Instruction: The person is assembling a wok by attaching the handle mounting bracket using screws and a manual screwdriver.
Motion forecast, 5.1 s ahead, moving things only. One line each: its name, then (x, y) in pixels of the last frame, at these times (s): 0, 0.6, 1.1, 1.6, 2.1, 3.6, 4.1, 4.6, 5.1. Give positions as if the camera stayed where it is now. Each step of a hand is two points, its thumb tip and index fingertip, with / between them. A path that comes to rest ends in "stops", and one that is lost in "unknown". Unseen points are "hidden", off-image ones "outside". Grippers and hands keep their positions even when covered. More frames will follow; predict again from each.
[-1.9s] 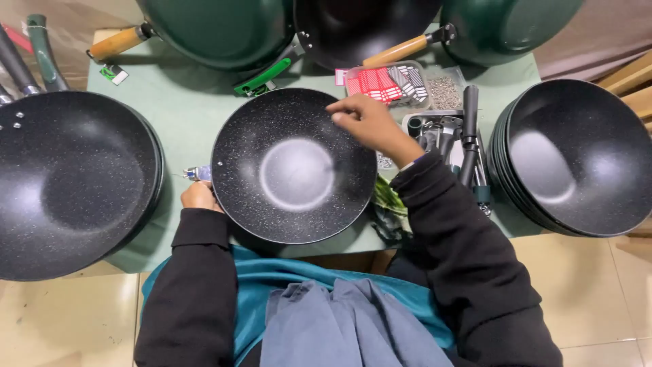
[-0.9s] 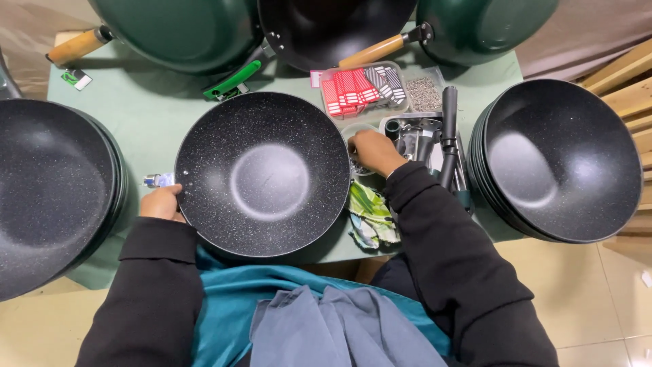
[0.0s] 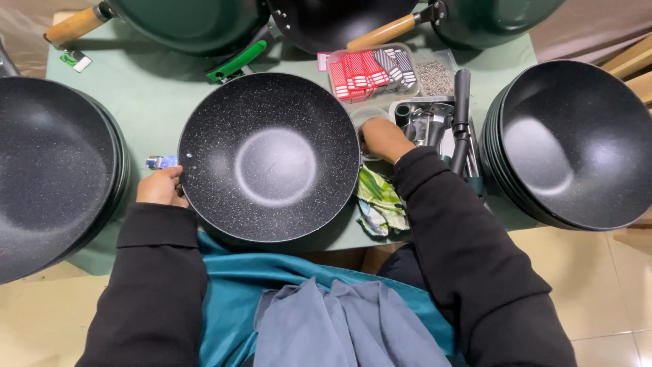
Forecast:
metal handle mounting bracket: (163, 162) (170, 160) (169, 156) (168, 157) (174, 156) (176, 162) stops
left hand: (181, 162)/(167, 173) (185, 164)/(178, 167) (180, 161)/(176, 166) (174, 162)/(177, 165) (155, 163)/(183, 161) (186, 169)/(185, 164) (186, 172)/(186, 167) (188, 174)/(189, 169) (191, 175)/(192, 168)
right hand: (364, 144)/(367, 140) (368, 133)/(370, 136) (367, 136)/(368, 136) (374, 93)/(381, 90) (205, 156)/(209, 157) (206, 163)/(206, 156) (204, 168)/(202, 163) stops

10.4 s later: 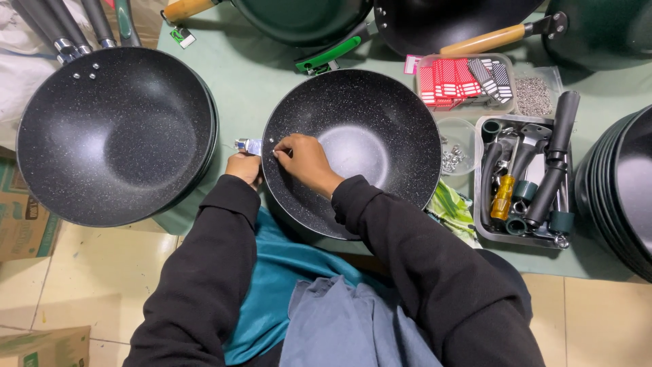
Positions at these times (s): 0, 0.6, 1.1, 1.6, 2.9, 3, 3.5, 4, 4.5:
green wok with black speckled interior: (351, 155) (352, 155) (352, 155) (352, 154) (359, 152) (359, 152) (350, 145) (310, 132) (342, 151)
metal handle mounting bracket: (249, 146) (249, 147) (250, 146) (250, 146) (260, 143) (262, 143) (254, 138) (224, 108) (388, 78)
left hand: (259, 157)/(260, 158) (260, 158)/(261, 160) (266, 157)/(266, 162) (269, 156)/(267, 159) (271, 154)/(272, 156) (269, 154)/(271, 156) (268, 151)/(265, 147) (234, 124)/(231, 131) (362, 83)/(363, 83)
right hand: (279, 154)/(278, 152) (279, 154)/(278, 152) (280, 155)/(278, 153) (280, 157)/(278, 153) (274, 167)/(278, 144) (272, 182)/(276, 148) (285, 209)/(270, 146) (269, 181)/(239, 120) (374, 174)/(410, 86)

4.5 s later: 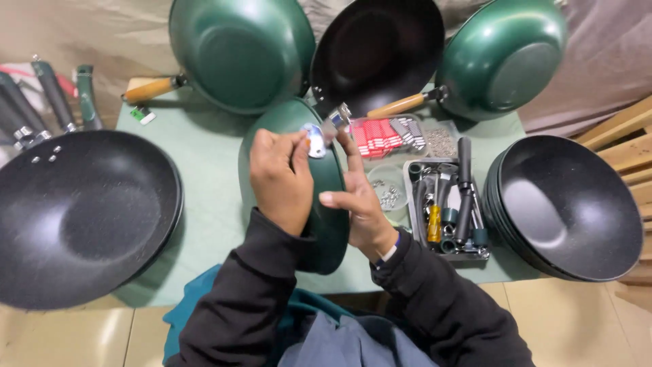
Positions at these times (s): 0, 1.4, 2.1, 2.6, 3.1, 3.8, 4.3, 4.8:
green wok with black speckled interior: (297, 186) (309, 193) (311, 196) stops
metal handle mounting bracket: (324, 133) (375, 173) (376, 179) stops
left hand: (307, 137)/(307, 137) (360, 172)/(361, 168) (363, 179)/(361, 177) (359, 179)/(361, 178) (363, 178)/(359, 177) (358, 179)/(359, 176) (364, 181)/(357, 177) (357, 177)/(358, 177)
right hand: (323, 200)/(340, 137) (363, 194)/(362, 177) (365, 191)/(364, 184) (363, 194)/(363, 182) stops

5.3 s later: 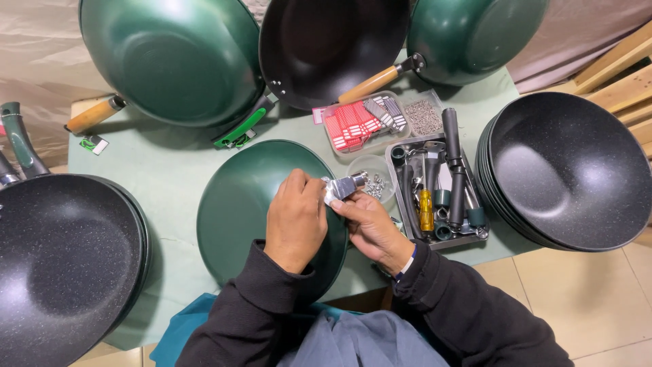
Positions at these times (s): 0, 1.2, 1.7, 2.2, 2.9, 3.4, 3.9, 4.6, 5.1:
left hand: (321, 191)/(322, 189) (327, 191)/(322, 190) (323, 191)/(323, 188) (326, 194)/(322, 190) (323, 194)/(322, 192) (310, 181)/(314, 181) (313, 183)/(316, 184) (325, 188)/(314, 186) (315, 182)/(314, 183)

